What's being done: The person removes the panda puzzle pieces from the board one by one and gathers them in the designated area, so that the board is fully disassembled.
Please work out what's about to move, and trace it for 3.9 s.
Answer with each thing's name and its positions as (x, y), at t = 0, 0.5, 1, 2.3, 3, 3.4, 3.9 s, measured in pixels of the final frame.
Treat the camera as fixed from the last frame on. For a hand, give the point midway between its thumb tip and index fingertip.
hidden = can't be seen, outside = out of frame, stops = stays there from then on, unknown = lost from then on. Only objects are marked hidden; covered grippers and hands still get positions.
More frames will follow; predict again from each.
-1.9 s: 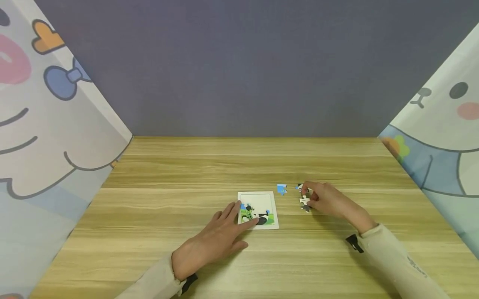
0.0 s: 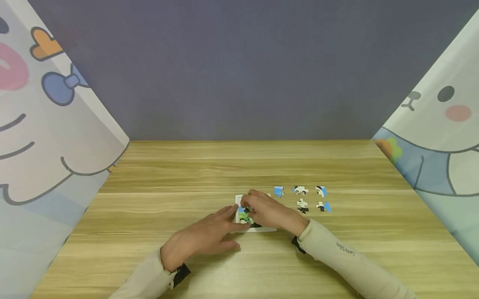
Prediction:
blue and green puzzle piece with bamboo: (244, 211) (245, 211) (244, 209) (263, 202) (303, 211) (319, 219) (325, 222)
right hand: (245, 215) (244, 214) (243, 213) (263, 202) (307, 214) (324, 219) (329, 224)

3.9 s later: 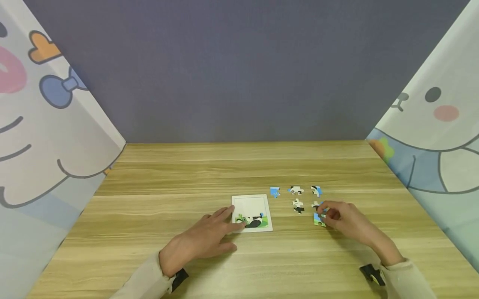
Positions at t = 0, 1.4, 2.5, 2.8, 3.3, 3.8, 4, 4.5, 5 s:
green corner puzzle piece with blue tab: (263, 221) (263, 221) (263, 221) (263, 219) (263, 218) (263, 219) (263, 219) (271, 203) (275, 202)
right hand: (324, 222) (304, 212) (262, 220) (261, 222) (260, 222) (262, 223) (262, 223) (273, 206) (276, 203)

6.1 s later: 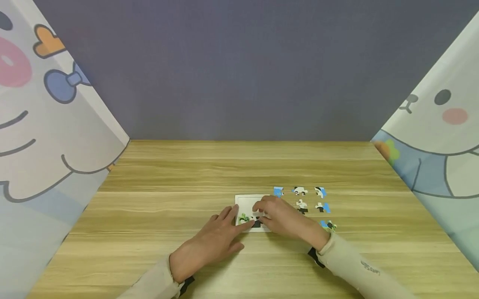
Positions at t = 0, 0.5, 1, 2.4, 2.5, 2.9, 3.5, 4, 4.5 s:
black and white panda body puzzle piece: (256, 223) (256, 222) (255, 222) (276, 216) (281, 216) (296, 216) (303, 222) (303, 223) hidden
left hand: (248, 239) (243, 233) stops
right hand: (257, 219) (255, 228) (255, 227) (280, 218) (285, 217) (301, 218) (307, 224) (308, 225) (286, 217)

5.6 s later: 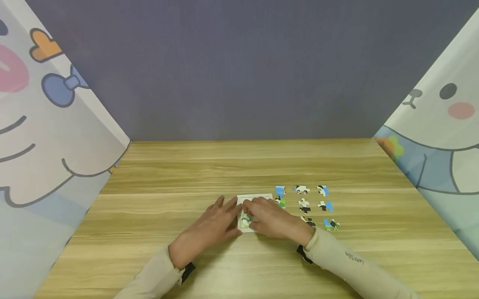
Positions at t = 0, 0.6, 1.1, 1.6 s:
green corner puzzle piece with panda foot: (245, 222) (245, 221) (256, 216) (280, 221)
right hand: (248, 224) (246, 223) (257, 215) (283, 220)

